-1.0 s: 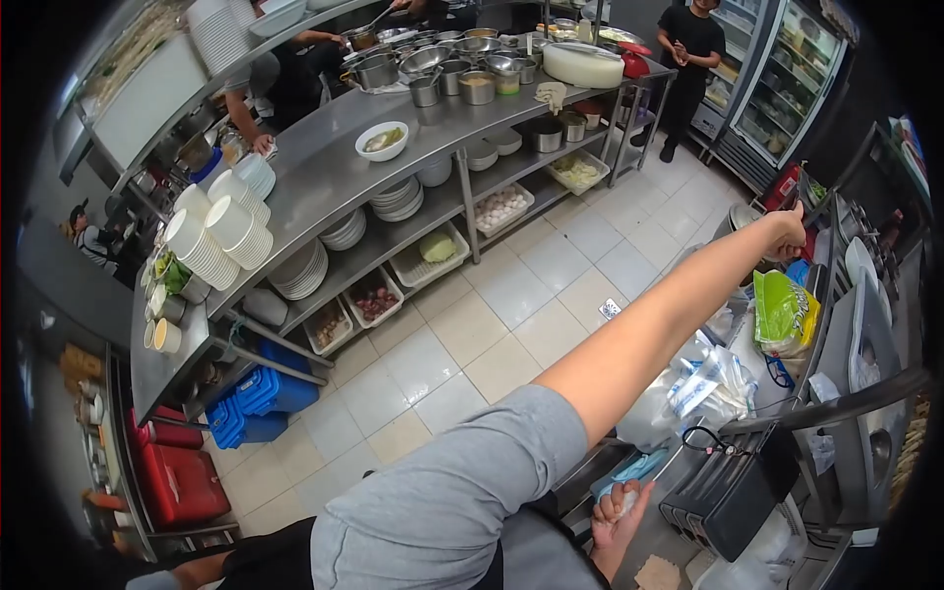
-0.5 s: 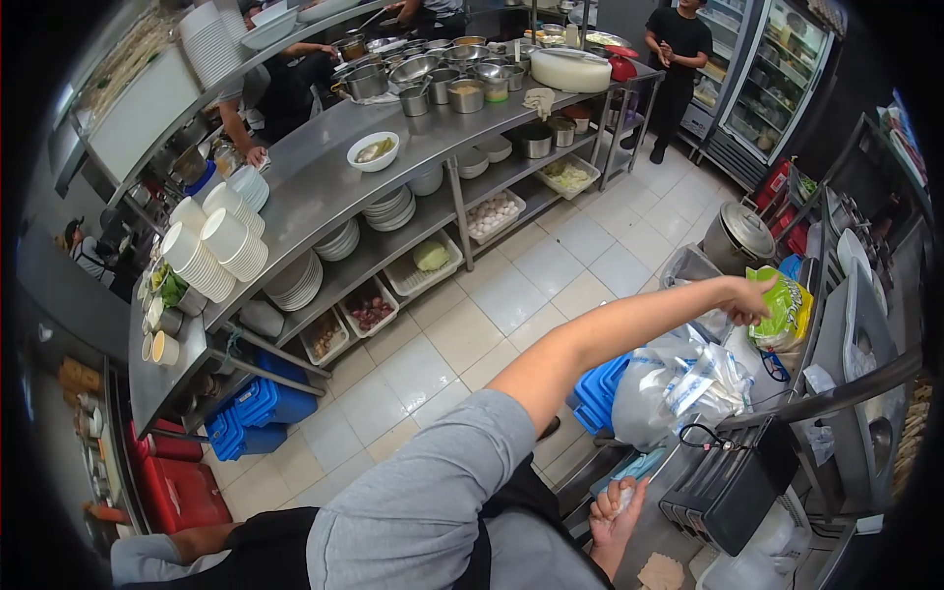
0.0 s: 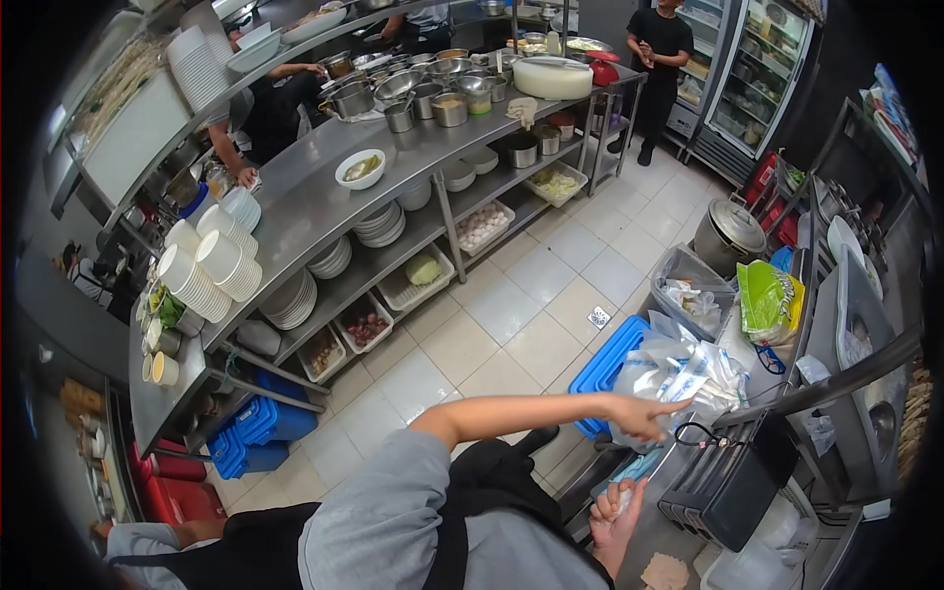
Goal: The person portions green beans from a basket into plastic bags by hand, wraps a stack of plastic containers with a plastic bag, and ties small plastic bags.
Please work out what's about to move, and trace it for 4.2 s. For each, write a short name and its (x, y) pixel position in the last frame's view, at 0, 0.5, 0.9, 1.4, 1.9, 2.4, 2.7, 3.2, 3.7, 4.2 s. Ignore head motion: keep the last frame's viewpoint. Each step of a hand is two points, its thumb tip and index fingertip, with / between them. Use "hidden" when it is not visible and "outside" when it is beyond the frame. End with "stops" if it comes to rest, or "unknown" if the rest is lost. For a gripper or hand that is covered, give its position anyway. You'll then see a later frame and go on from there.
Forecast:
crumpled white tissue: (622, 501) hidden hidden hidden (800, 412) hidden hidden hidden hidden hidden
left hand: (663, 442)/(690, 398) (594, 477)/(612, 459) (558, 453)/(567, 448) (530, 448)/(538, 442) (511, 420)/(520, 415) (491, 380)/(502, 379) (448, 389)/(444, 393) (391, 412)/(413, 426) (392, 414)/(419, 427) (388, 420)/(419, 433)
right hand: (647, 481)/(624, 489) (648, 481)/(629, 497) (639, 479)/(622, 495) (602, 479)/(604, 470) (775, 361)/(818, 373) (590, 375)/(604, 366) (557, 488)/(555, 486) (561, 528)/(560, 525) stops

